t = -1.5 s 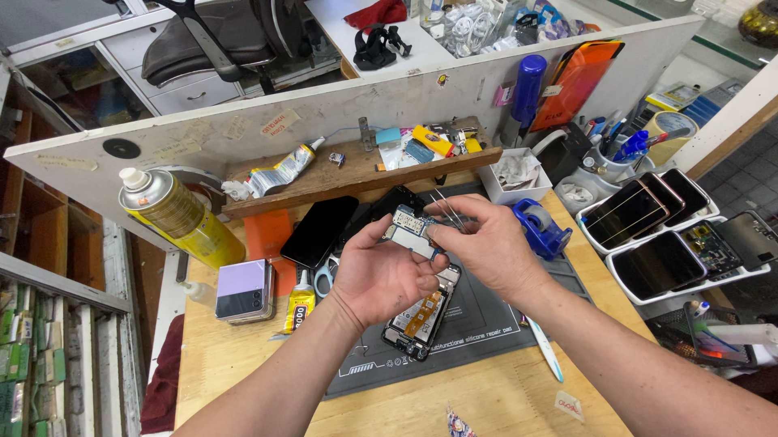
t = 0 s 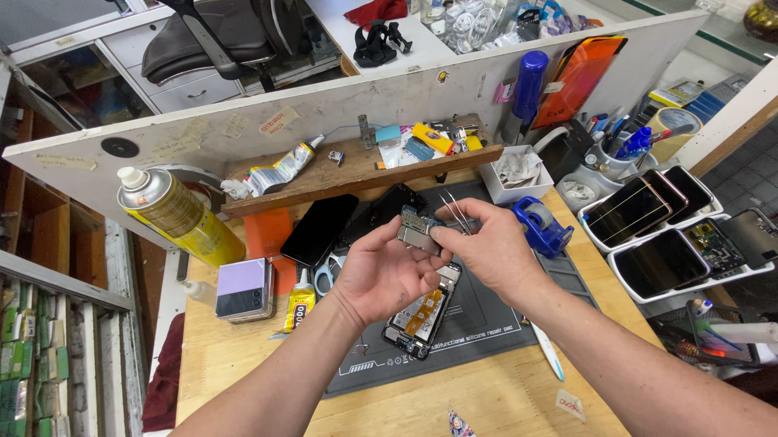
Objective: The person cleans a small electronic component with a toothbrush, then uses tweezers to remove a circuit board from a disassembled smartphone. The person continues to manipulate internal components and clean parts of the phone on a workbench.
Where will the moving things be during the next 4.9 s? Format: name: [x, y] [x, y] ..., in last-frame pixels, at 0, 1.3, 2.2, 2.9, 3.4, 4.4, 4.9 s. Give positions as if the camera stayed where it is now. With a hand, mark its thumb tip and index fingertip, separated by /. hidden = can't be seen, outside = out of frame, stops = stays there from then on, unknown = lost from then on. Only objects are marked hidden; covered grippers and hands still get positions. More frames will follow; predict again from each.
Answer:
blue phone circuit board: [418, 232] [418, 229] [409, 228] [395, 232] [395, 226] [435, 222] [433, 226]
metal tweezers: [456, 211] [454, 204] [451, 202] [402, 254] [423, 264] [480, 218] [479, 220]
left hand: [395, 214]/[437, 226] [392, 213]/[437, 222] [381, 214]/[427, 219] [367, 224]/[411, 229] [363, 226]/[416, 205] [417, 234]/[386, 204] [425, 243]/[412, 221]
right hand: [437, 234]/[438, 216] [444, 215]/[436, 226] [436, 218]/[430, 215] [408, 267]/[398, 240] [420, 275]/[410, 236] [461, 230]/[460, 240] [458, 230]/[463, 241]

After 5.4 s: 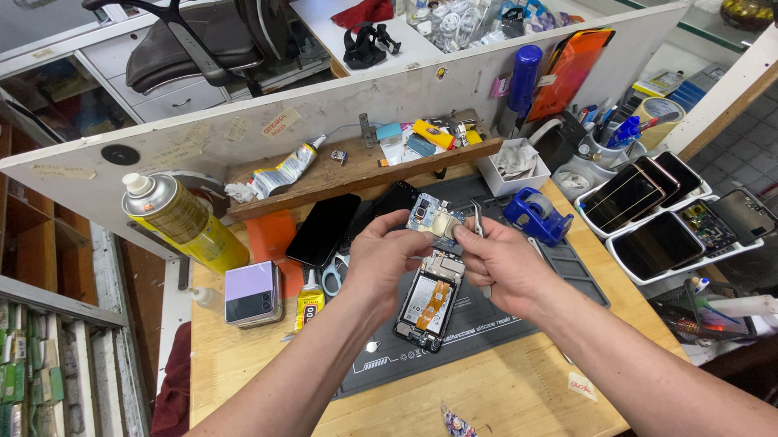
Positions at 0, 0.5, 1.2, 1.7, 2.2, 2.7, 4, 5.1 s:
blue phone circuit board: [435, 220] [437, 219] [442, 220] [481, 230] [424, 244] [399, 204] [393, 203] [389, 205]
metal tweezers: [478, 218] [478, 218] [483, 217] [518, 231] [458, 244] [482, 242] [503, 250] [475, 267]
opened smartphone with orange flex cable: [430, 301] [430, 301] [430, 301] [430, 301] [430, 301] [430, 301] [430, 301] [434, 281]
left hand: [431, 239]/[411, 215] [430, 237]/[410, 213] [410, 226]/[417, 229] [421, 259]/[410, 246] [438, 263]/[396, 212] [401, 227]/[379, 194] [390, 224]/[372, 208] [446, 315]/[403, 279]
right hand: [459, 228]/[461, 235] [460, 228]/[464, 233] [466, 226]/[470, 232] [492, 237]/[500, 242] [440, 253]/[444, 257] [471, 240]/[466, 251] [504, 256]/[497, 263] [460, 279]/[458, 283]

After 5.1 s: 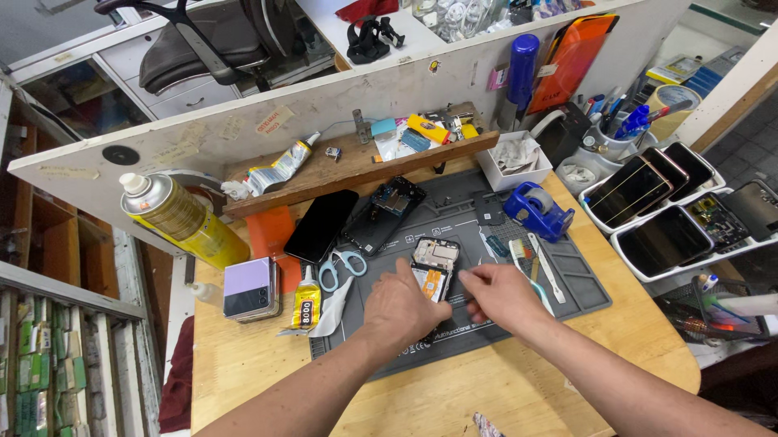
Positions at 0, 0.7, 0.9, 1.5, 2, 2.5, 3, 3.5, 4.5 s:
opened smartphone with orange flex cable: [430, 277] [420, 248] [420, 248] [418, 250] [420, 255] [420, 259] [421, 259] [428, 258] [428, 238]
left hand: [448, 311]/[405, 274] [421, 248]/[418, 250] [406, 240]/[421, 240] [407, 221]/[417, 241] [414, 227]/[419, 243] [413, 230]/[419, 244] [413, 234]/[419, 246] [415, 249]/[424, 249] [434, 236]/[428, 219]
right hand: [463, 275]/[463, 278] [444, 251]/[432, 247] [446, 247]/[433, 244] [441, 245]/[427, 244] [446, 246]/[435, 248] [445, 250]/[433, 251] [446, 249]/[434, 252] [455, 250]/[444, 252] [445, 242]/[442, 231]

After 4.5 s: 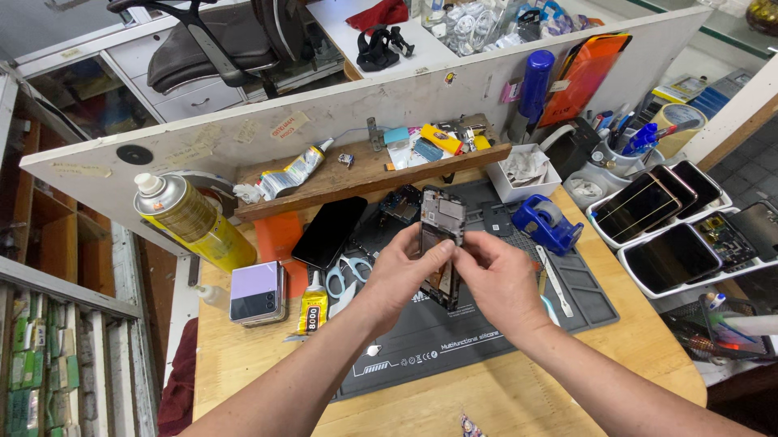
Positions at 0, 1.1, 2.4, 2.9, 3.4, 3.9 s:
opened smartphone with orange flex cable: [441, 248] [419, 253] [442, 261] stops
left hand: [445, 245]/[438, 228] [399, 214]/[443, 247] [420, 268]/[421, 256] [421, 269]/[423, 257] [420, 267]/[424, 257] [428, 272]/[435, 264]
right hand: [454, 251]/[451, 241] [424, 276]/[428, 246] [463, 272]/[447, 267] [466, 274]/[452, 265] [465, 273]/[450, 266] [469, 267]/[454, 262]

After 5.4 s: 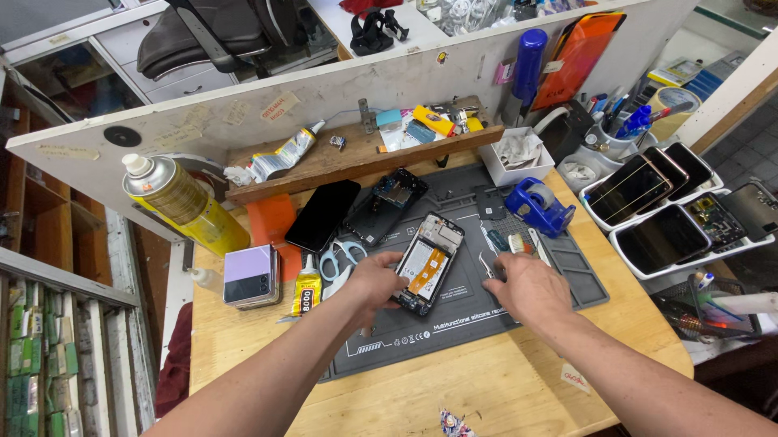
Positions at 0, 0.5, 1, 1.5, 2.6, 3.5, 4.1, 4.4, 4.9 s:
metal tweezers: [485, 263] [465, 255] [421, 270] [416, 272] [417, 278] [461, 277] [447, 284] [449, 286] [459, 278]
opened smartphone with orange flex cable: [428, 262] [441, 255] [442, 250] [444, 246] [451, 250] [451, 255] [442, 256] stops
left hand: [406, 282]/[404, 261] [410, 267]/[406, 244] [418, 303]/[404, 275] [413, 294]/[413, 274] [418, 293]/[420, 281] [421, 294]/[423, 277] [410, 295]/[413, 281] [405, 293]/[407, 275] [392, 288]/[394, 268]
right hand: [488, 282]/[500, 265] [468, 269]/[473, 261] [431, 284]/[433, 277] [430, 282]/[431, 276] [444, 289]/[439, 286] [449, 287]/[457, 280] [435, 310]/[442, 273] [435, 301]/[439, 274] [458, 289]/[461, 279]

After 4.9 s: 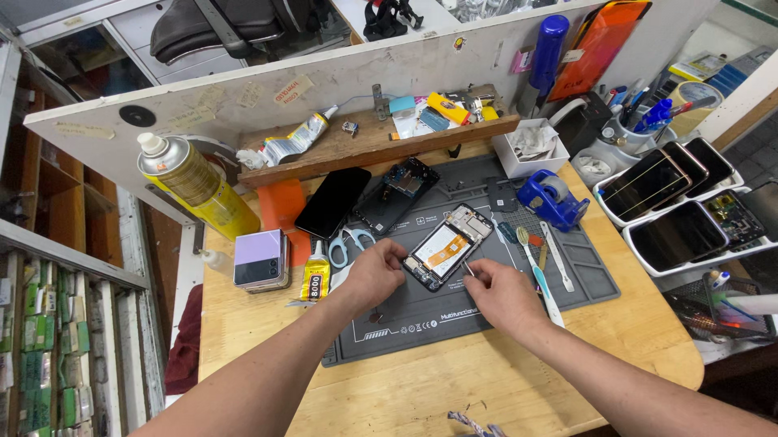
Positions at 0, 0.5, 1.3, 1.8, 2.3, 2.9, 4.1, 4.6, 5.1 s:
metal tweezers: [469, 269] [479, 272] [480, 271] [474, 273] [464, 271] [462, 273] [425, 264] [424, 268] [456, 277]
opened smartphone with orange flex cable: [447, 246] [450, 245] [448, 245] [444, 246] [438, 248] [436, 248] [463, 238] stops
left hand: [400, 277]/[403, 257] [428, 301]/[411, 244] [427, 301]/[413, 244] [406, 282]/[407, 250] [396, 274]/[394, 253] [402, 285]/[405, 273] [409, 259]/[412, 247] [414, 271]/[420, 251] [414, 272]/[420, 253]
right hand: [468, 280]/[470, 271] [478, 283]/[487, 274] [476, 281]/[485, 272] [470, 284]/[481, 271] [461, 286]/[473, 271] [458, 284]/[470, 270] [427, 282]/[425, 262] [428, 279]/[427, 267] [426, 276]/[423, 265]

